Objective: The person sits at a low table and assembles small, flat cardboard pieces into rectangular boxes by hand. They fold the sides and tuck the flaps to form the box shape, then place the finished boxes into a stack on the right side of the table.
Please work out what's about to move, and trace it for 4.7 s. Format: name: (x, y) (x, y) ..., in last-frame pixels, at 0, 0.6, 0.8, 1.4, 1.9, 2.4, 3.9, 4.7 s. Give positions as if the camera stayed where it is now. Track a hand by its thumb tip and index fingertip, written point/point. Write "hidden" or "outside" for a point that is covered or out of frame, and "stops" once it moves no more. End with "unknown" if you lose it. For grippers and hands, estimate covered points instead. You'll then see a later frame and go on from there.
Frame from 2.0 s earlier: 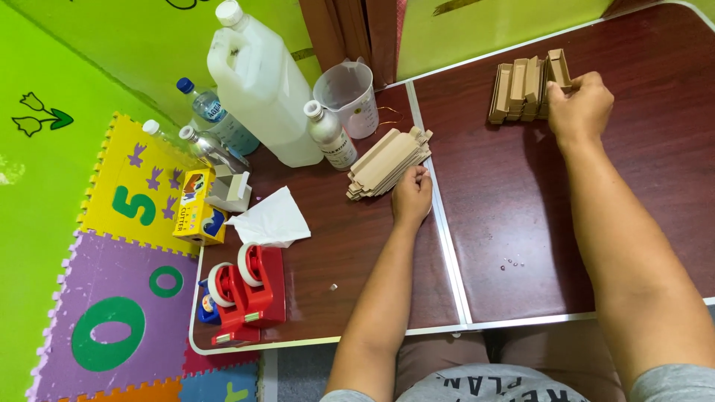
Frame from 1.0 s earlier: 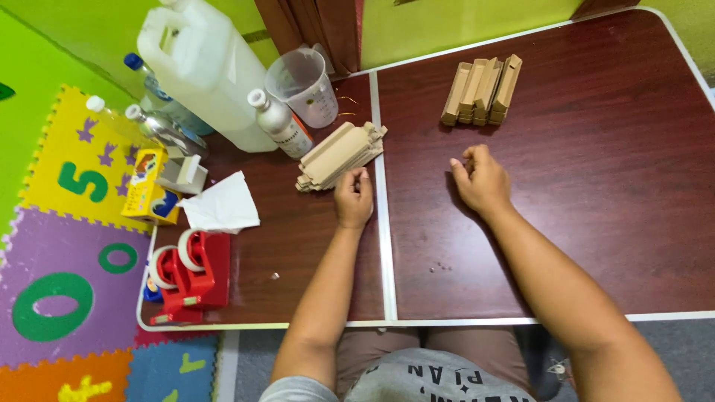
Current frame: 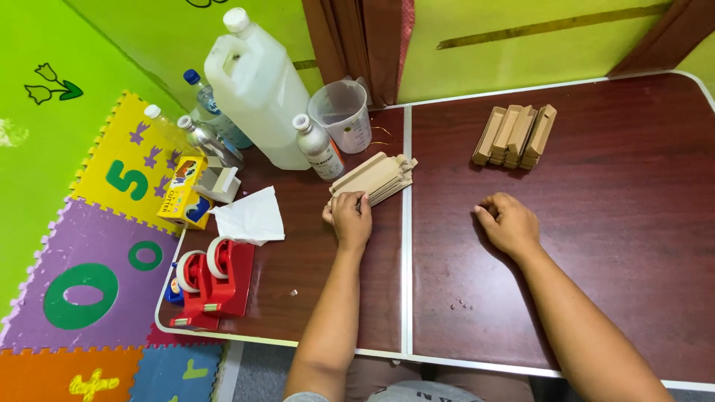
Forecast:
brown cardboard box blank with end tabs: (370, 179) (378, 182) (447, 223) (453, 224) (439, 242) (442, 243) (440, 226) (433, 234)
left hand: (366, 197)/(365, 195) (349, 204)/(358, 202) (412, 227)/(420, 228) (424, 218)/(424, 205) (419, 215)/(416, 208) (421, 215)/(411, 211) (423, 225)/(430, 218) (428, 229)/(430, 230)
right hand: (477, 211)/(483, 206) (475, 213)/(481, 206) (510, 193)/(474, 199) (459, 229)/(466, 207) (450, 245)/(446, 226) (453, 246)/(447, 226) (456, 233)/(454, 210) (446, 238)/(437, 223)

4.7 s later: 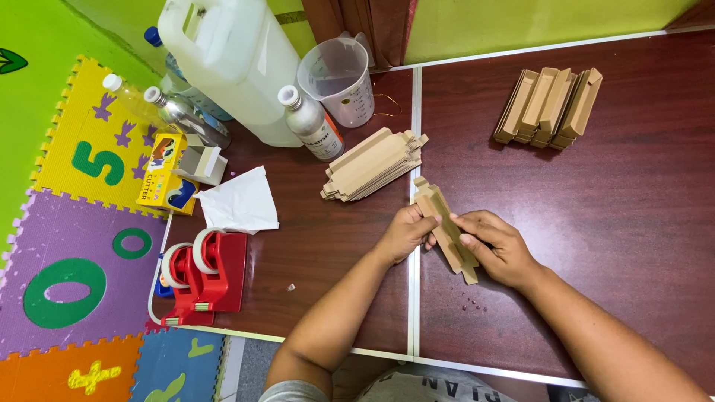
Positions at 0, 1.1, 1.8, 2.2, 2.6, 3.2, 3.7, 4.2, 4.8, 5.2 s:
left hand: (439, 219)/(441, 219) (446, 222)/(446, 225) (446, 220)/(444, 221) (431, 207)/(434, 213) (430, 211)/(436, 205) (432, 215)/(433, 205) (423, 206)/(432, 204) (433, 211)/(440, 196) (422, 202)/(428, 188) (426, 206)/(429, 191)
right hand: (461, 236)/(451, 218) (461, 239)/(449, 225) (459, 244)/(462, 225) (456, 250)/(453, 223) (454, 249)/(447, 225) (459, 250)/(453, 218) (457, 251)/(446, 221) (458, 246)/(449, 217) (457, 249)/(449, 221) (446, 257)/(445, 222)

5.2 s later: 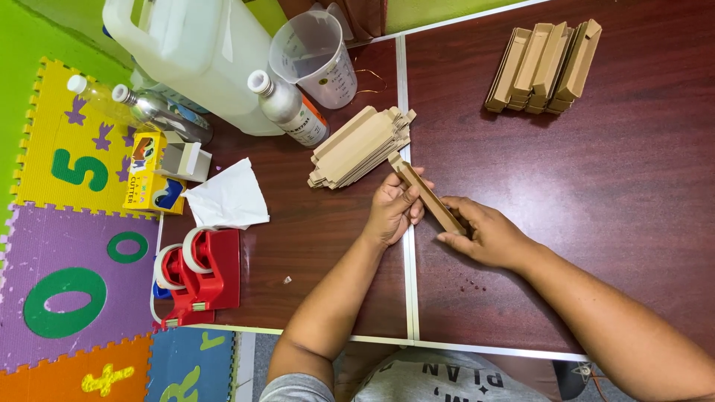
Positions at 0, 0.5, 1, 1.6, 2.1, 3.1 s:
brown cardboard box blank with end tabs: (430, 200) (428, 198) (418, 187) stops
left hand: (417, 186)/(420, 170) (431, 195)/(431, 183) (407, 178)/(408, 172) (412, 181)/(413, 171) (415, 182)/(418, 173) (417, 180)/(419, 172)
right hand: (442, 238)/(438, 201) (450, 232)/(443, 206) (455, 219)/(459, 202) (464, 212)/(465, 199) (470, 208)/(464, 204) (468, 201)/(469, 201)

